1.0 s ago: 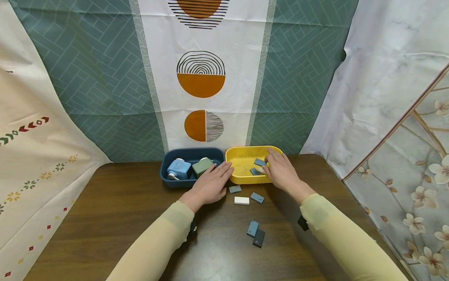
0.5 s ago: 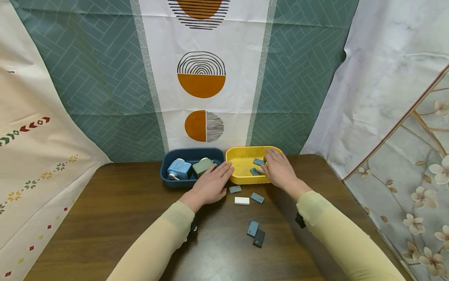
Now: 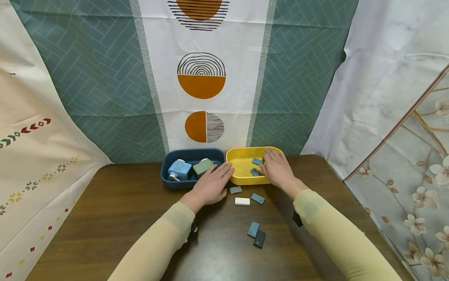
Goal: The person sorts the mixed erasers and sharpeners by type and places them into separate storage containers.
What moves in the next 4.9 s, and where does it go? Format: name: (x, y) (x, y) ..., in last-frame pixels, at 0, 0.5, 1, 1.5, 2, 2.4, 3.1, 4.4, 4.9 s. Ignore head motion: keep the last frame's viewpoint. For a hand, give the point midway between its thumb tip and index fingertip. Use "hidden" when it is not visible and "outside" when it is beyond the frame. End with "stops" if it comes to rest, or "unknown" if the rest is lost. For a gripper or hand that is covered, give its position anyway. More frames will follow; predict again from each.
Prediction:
right hand: (261, 165) (260, 162) (260, 162) (259, 170) (254, 179) (249, 186) (241, 189) (239, 192) (239, 192)

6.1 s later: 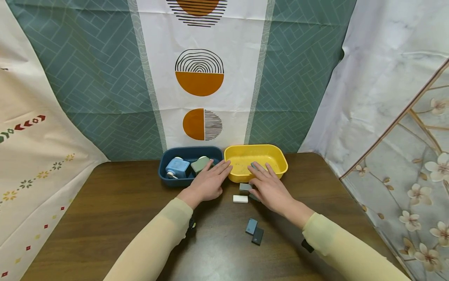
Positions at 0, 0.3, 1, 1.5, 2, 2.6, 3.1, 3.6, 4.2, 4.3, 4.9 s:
gray eraser: (246, 187) (249, 185) (256, 177) (261, 169) (263, 163) (264, 159) (265, 158) (265, 158) (264, 160) (265, 162) hidden
right hand: (249, 189) (251, 187) (259, 179) (265, 171) (267, 166) (267, 161) (268, 160) (268, 161) (267, 161) stops

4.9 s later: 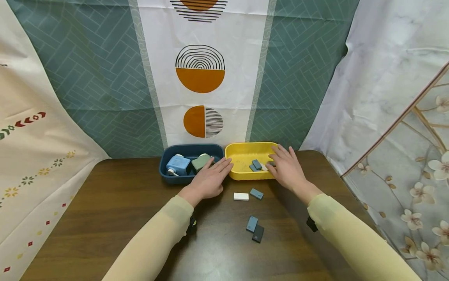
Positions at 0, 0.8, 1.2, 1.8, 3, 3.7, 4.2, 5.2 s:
right hand: (267, 161) (263, 177) (265, 184) (265, 190) (259, 194) stops

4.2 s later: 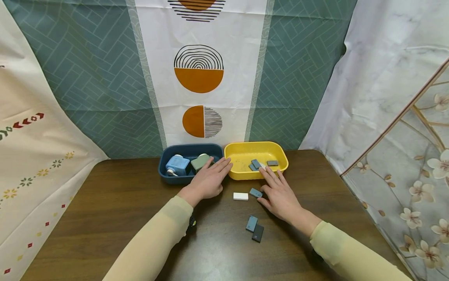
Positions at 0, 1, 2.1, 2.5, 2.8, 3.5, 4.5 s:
blue eraser: (256, 193) (257, 191) (258, 183) (259, 175) (261, 168) (261, 158) (263, 153)
right hand: (259, 197) (260, 194) (262, 186) (263, 179) (265, 172) (265, 162) (266, 156)

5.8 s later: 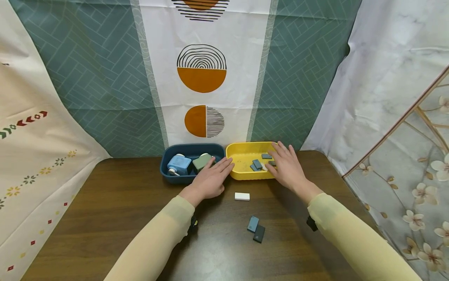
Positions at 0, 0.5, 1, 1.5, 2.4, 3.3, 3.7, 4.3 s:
right hand: (266, 160) (262, 167) (258, 175) (253, 184) (247, 192) (246, 196) stops

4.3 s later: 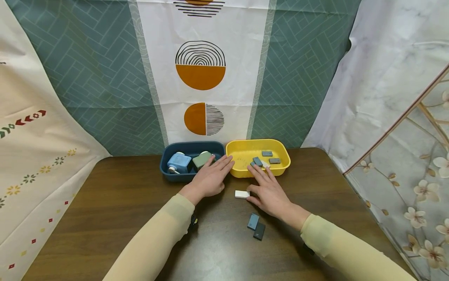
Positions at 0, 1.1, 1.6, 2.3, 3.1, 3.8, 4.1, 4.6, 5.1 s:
white eraser: (242, 194) (242, 193) (244, 190) (250, 179) (255, 164) (256, 158) (255, 156) (255, 154) (258, 154)
right hand: (246, 197) (246, 194) (248, 192) (254, 182) (260, 167) (259, 161) (260, 159) stops

